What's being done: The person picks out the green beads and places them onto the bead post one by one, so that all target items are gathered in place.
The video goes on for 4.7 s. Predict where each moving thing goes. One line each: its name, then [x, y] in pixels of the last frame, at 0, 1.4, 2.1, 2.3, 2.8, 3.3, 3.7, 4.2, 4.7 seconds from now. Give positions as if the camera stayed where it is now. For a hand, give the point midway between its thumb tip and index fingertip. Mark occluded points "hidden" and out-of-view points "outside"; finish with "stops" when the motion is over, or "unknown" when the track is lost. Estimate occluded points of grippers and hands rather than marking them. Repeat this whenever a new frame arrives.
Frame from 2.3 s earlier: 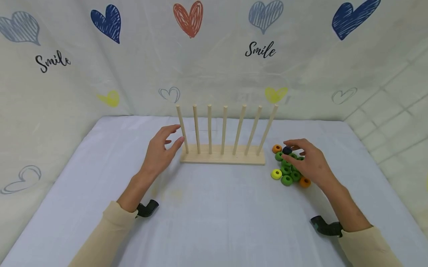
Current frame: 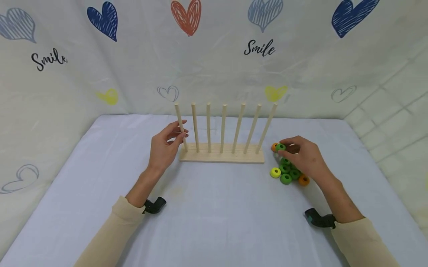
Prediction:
green wooden bead: [280, 148] [282, 129] [282, 122] [282, 121] [281, 117] [277, 112] [273, 109] [268, 107] [263, 106]
right hand: [286, 149] [287, 129] [287, 121] [287, 120] [286, 117] [282, 113] [279, 109] [275, 106] [271, 106]

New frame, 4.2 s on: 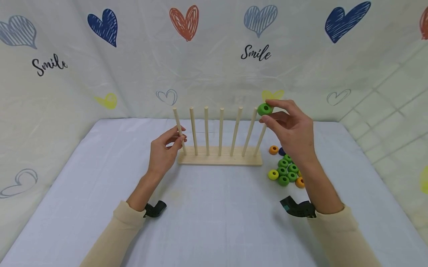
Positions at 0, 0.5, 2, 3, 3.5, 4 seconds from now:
green wooden bead: [265, 110] [260, 109] [244, 152] stops
right hand: [271, 109] [267, 110] [268, 109] [284, 121] [288, 127] [292, 130]

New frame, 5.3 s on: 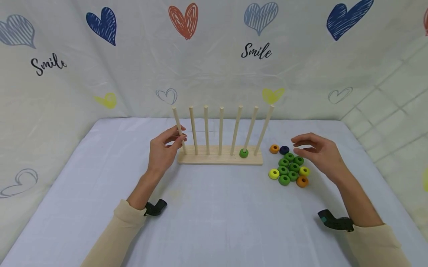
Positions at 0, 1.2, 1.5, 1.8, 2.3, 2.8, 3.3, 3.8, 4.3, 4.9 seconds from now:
green wooden bead: [299, 160] [299, 160] [299, 160] [299, 160] [298, 160] [299, 151] [300, 146] [298, 139] [293, 134] [289, 128]
right hand: [300, 145] [305, 157] [304, 158] [303, 159] [301, 158] [305, 149] [304, 144] [303, 139] [297, 134] [292, 128]

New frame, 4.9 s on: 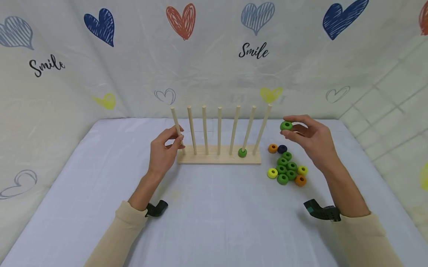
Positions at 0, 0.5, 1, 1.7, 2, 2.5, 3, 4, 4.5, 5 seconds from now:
green wooden bead: [286, 126] [282, 117] [282, 110] [276, 107] [275, 106] [266, 106] [261, 107] [255, 107] [253, 108] [243, 149]
right hand: [290, 127] [287, 118] [287, 111] [282, 107] [281, 106] [273, 107] [268, 107] [262, 109] [262, 110] [265, 112]

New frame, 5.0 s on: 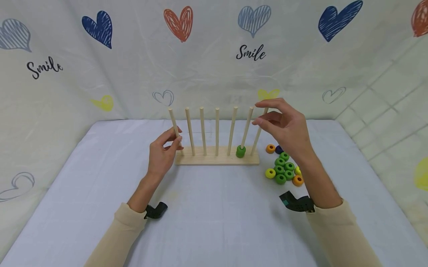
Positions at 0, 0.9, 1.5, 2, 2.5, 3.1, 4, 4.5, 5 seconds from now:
right hand: [263, 113] [278, 126] [286, 136] [290, 142] [295, 146] [299, 149] [292, 156] [291, 156] [290, 158]

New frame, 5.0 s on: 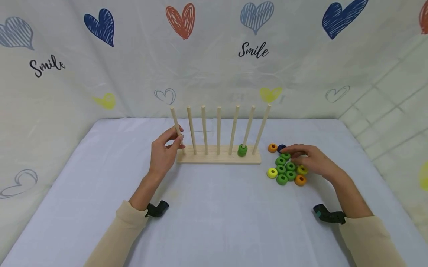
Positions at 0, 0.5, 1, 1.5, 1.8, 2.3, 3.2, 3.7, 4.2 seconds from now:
green wooden bead: [286, 156] [287, 156] [287, 151] [285, 139] [286, 131] [283, 127] [277, 116] [276, 112] [272, 110]
right hand: [292, 157] [292, 159] [291, 153] [291, 139] [291, 133] [288, 128] [283, 117] [282, 114] [279, 112]

